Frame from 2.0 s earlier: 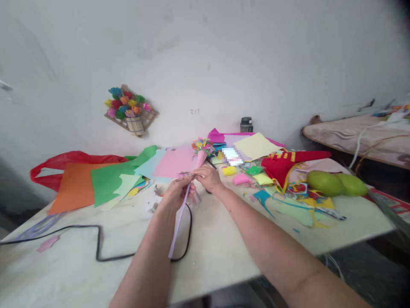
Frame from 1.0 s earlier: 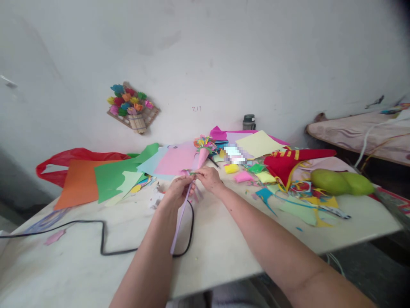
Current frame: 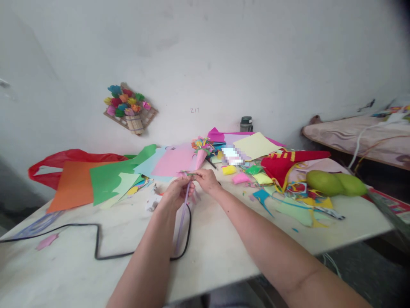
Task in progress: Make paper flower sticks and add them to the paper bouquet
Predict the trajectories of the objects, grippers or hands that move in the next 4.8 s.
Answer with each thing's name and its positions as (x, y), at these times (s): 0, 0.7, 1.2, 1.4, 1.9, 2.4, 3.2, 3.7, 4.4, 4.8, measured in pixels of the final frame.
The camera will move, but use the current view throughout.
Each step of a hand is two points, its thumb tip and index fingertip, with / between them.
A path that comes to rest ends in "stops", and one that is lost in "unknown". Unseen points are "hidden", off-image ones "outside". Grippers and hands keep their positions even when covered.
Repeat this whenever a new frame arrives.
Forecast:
purple paper stick with green flower: (183, 212) (183, 212) (182, 213) (182, 212) (180, 211) (178, 207) (179, 192) (165, 185) (168, 179) (174, 177)
left hand: (191, 180)/(192, 179) (191, 180)/(193, 180) (192, 179)/(192, 181) (193, 178)/(193, 180) (194, 178)/(192, 180) (195, 177)/(190, 180) (177, 169)/(178, 170) (154, 164)/(156, 165) (154, 165)/(159, 170) (169, 166)/(169, 169)
right hand: (193, 176)/(188, 174) (194, 176)/(188, 175) (193, 177)/(189, 177) (193, 174)/(189, 172) (194, 174)/(189, 171) (194, 176)/(190, 174) (192, 172)/(192, 173) (176, 199)/(175, 198) (182, 188)/(180, 189) (179, 190)/(179, 190)

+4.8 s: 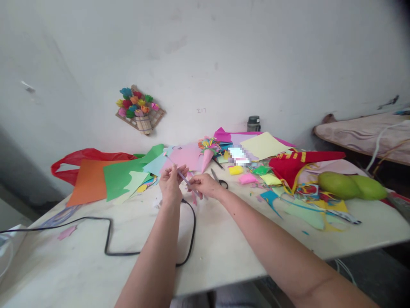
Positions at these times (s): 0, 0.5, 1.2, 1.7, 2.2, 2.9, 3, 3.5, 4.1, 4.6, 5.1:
purple paper stick with green flower: (182, 175) (182, 175) (183, 175) (182, 177) (184, 174) (190, 164) (190, 165) (187, 167) (163, 195) (174, 180) (175, 178)
pink paper flower stick: (194, 196) (194, 196) (194, 196) (194, 196) (194, 196) (194, 196) (194, 196) (194, 196) (172, 203) (190, 203) (192, 202)
white hot glue gun: (160, 200) (160, 200) (160, 200) (160, 200) (160, 200) (170, 201) (169, 201) (129, 216) (115, 218) (80, 229) (100, 218)
left hand: (177, 165)/(177, 168) (176, 165)/(177, 171) (174, 166)/(175, 168) (174, 167)/(175, 168) (168, 163)/(174, 165) (171, 204)/(179, 199) (170, 204)/(177, 201) (136, 216)/(144, 218) (126, 219)/(130, 222) (91, 226)/(99, 229) unknown
right hand: (186, 188)/(187, 189) (189, 184)/(192, 189) (191, 183)/(188, 184) (184, 183)/(188, 188) (188, 179)/(191, 185) (196, 175)/(199, 182) (197, 176)/(199, 182) (195, 177)/(196, 184) (171, 198)/(171, 202) (184, 189)/(183, 191) (184, 186)/(182, 190)

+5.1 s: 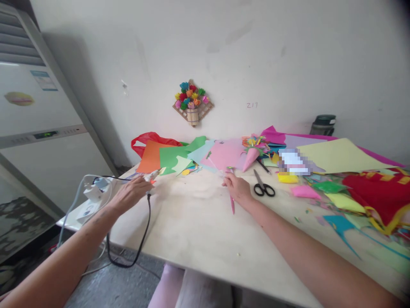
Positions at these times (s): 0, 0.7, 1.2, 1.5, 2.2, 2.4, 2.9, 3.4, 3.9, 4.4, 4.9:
purple paper stick with green flower: (218, 169) (197, 166) (198, 161) (194, 163) (198, 157) (214, 167) (219, 170) (231, 171) (238, 171) (218, 166) (213, 167)
white hot glue gun: (160, 185) (177, 181) (154, 185) stops
black-handled scissors: (262, 187) (262, 187) (262, 187) (262, 187) (262, 187) (262, 187) (262, 187) (262, 187) (262, 187) (259, 183) (255, 175)
right hand: (226, 179)/(223, 181) (196, 168)/(203, 172) (196, 170)/(196, 172) (192, 171)/(194, 172) (202, 164)/(201, 171) (212, 169)/(212, 177) (215, 179)/(218, 185) (236, 160)/(231, 166) (240, 159)/(236, 163) (261, 187)/(260, 182) (258, 179)/(258, 174)

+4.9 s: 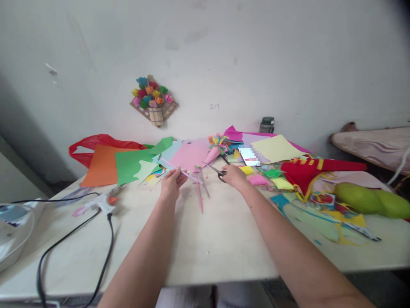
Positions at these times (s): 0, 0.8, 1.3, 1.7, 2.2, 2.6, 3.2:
purple paper stick with green flower: (179, 170) (176, 170) (178, 171) (178, 171) (180, 171) (189, 172) (211, 168)
black-handled scissors: (220, 173) (213, 182) (209, 183) (209, 182) (223, 175) (225, 180) (226, 183)
left hand: (181, 169)/(180, 170) (175, 169)/(175, 169) (178, 171)/(177, 171) (178, 171)/(178, 171) (181, 169)/(181, 170) (190, 168)/(190, 168) (214, 167)/(212, 174)
right hand: (223, 176)/(223, 171) (210, 185)/(214, 189) (203, 185)/(206, 188) (204, 186)/(209, 188) (218, 180)/(223, 179) (228, 182)/(225, 180) (215, 162)/(215, 165)

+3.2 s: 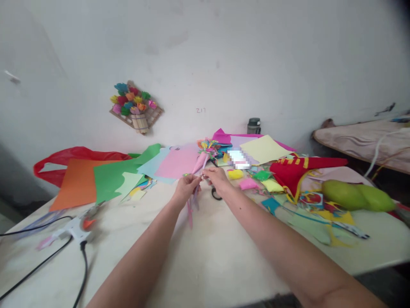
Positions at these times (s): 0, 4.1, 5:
purple paper stick with green flower: (199, 177) (203, 139) (203, 135)
paper bouquet in pink cone: (206, 152) hidden (156, 164)
right hand: (202, 170)/(203, 173) (207, 133)/(209, 139) (205, 130)/(207, 136)

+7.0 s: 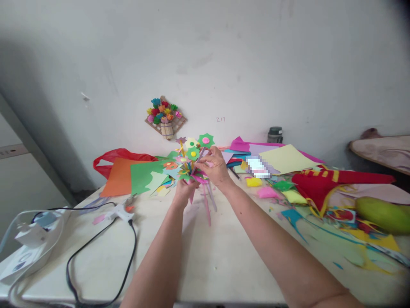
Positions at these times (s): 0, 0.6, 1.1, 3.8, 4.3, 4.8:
purple paper stick with green flower: (200, 156) (197, 157) (194, 160) (210, 147) stops
right hand: (195, 163)/(196, 164) (193, 165)/(195, 165) (192, 168)/(193, 168) (212, 144)/(214, 153) stops

